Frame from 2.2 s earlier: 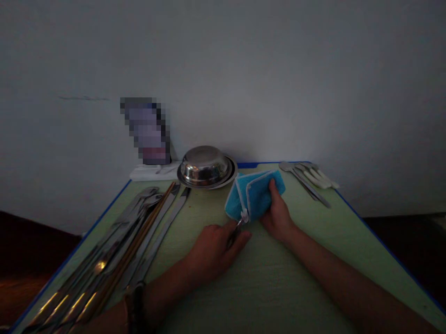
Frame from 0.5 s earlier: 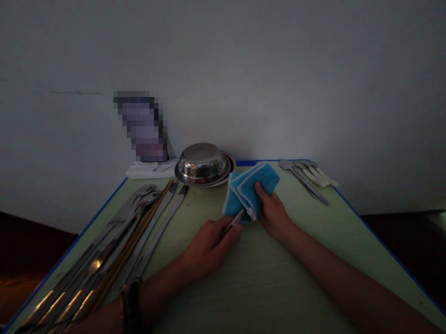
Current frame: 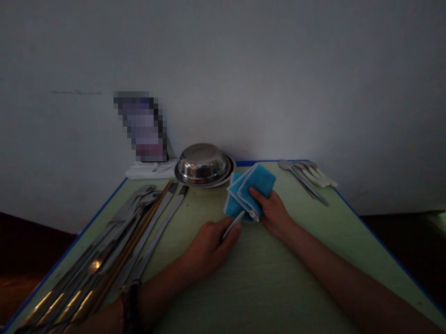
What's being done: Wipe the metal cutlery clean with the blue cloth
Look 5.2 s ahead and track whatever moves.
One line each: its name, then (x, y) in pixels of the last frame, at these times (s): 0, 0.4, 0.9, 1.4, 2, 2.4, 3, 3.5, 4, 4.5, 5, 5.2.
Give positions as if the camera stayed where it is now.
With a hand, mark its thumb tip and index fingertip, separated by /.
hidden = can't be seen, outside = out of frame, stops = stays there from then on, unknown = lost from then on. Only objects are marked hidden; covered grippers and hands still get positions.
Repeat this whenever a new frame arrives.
blue cloth: (249, 192) (253, 190) (248, 195) (252, 191) (249, 192) (256, 184) (253, 191) (250, 191) (250, 192) stops
metal spoon: (239, 217) (241, 217) (238, 219) (242, 216) (237, 214) (242, 206) (242, 212) (244, 214) stops
left hand: (241, 227)/(237, 241) (242, 230)/(236, 245) (241, 227)/(238, 243) (243, 231)/(235, 246) (236, 222)/(236, 236) (235, 226)/(239, 211) (239, 223)/(243, 210) (242, 233)/(246, 221) (244, 233)/(249, 224) (241, 230)/(247, 224) (238, 234)/(238, 226) (234, 235)/(236, 230)
right hand: (252, 188)/(249, 184) (264, 179)/(253, 181) (250, 193)/(249, 190) (260, 181)/(251, 183) (253, 188)/(249, 185) (275, 177)/(263, 174) (257, 183)/(250, 185) (252, 187)/(246, 188) (257, 182)/(244, 185) (253, 188)/(250, 187) (258, 183)/(253, 183) (256, 185)/(251, 184)

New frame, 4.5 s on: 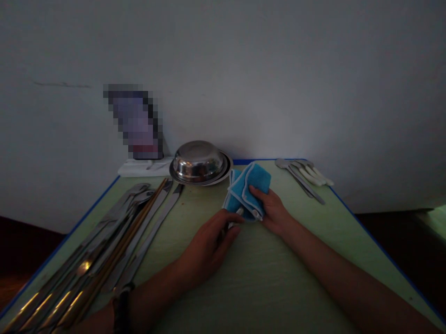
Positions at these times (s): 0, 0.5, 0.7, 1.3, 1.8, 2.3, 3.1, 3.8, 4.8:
metal spoon: (240, 212) (243, 214) (239, 215) (253, 221) (244, 216) (246, 222) (241, 216) stops
left hand: (236, 229)/(243, 223) (234, 234)/(234, 225) (230, 234)/(232, 230) (243, 254)/(246, 252) (238, 233)/(233, 237) (238, 252)/(228, 265) (236, 232)/(235, 237) (240, 244)/(226, 257) (239, 230)/(231, 245)
right hand: (249, 187)/(247, 185) (255, 182)/(249, 181) (252, 183)/(248, 183) (258, 179)/(252, 182) (251, 185)/(246, 187) (254, 181)/(251, 180) (250, 185)/(246, 184) (259, 178)/(252, 180) (255, 182)/(250, 182)

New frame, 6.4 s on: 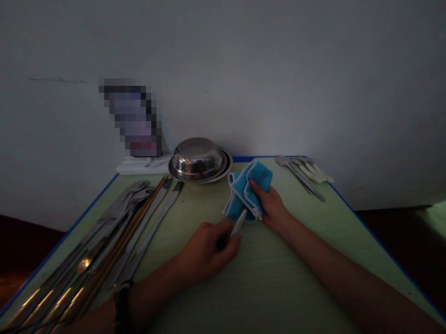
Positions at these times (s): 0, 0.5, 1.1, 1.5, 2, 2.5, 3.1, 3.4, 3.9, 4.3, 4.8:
blue cloth: (248, 189) (247, 190) (248, 189) (249, 189) (249, 189) (247, 191) (250, 187) (249, 189) (251, 186) (254, 183) (256, 185)
metal spoon: (242, 217) (240, 217) (240, 213) (242, 214) (243, 215) (233, 209) (241, 212) (240, 218) (240, 210) (238, 201) (243, 196)
left hand: (239, 237)/(228, 249) (237, 235)/(226, 247) (238, 231)/(233, 239) (235, 237)/(237, 242) (237, 239)/(238, 244) (224, 220)/(223, 237) (237, 229)/(233, 239) (238, 232)/(228, 246) (235, 225)/(236, 235) (229, 217)/(236, 219) (232, 221)/(241, 200)
right hand: (251, 181)/(247, 183) (249, 183)/(246, 184) (257, 177)/(251, 177) (256, 177)/(251, 178) (256, 177)/(251, 179) (250, 183)/(248, 182) (255, 178)/(250, 180) (254, 180)/(250, 179) (259, 178)/(253, 179) (265, 174)/(256, 172) (276, 168)/(257, 171)

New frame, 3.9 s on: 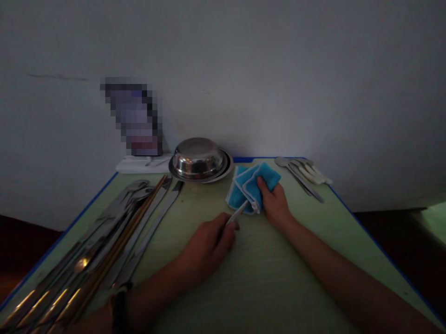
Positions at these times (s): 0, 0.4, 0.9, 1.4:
metal spoon: (240, 210) (238, 201) (243, 196) (250, 198)
left hand: (235, 224)/(236, 235) (229, 216)/(236, 218) (232, 220)/(241, 199) (237, 226)/(245, 204)
right hand: (259, 179)/(254, 179) (265, 175)/(257, 172) (276, 169)/(258, 171) (282, 167)/(257, 169)

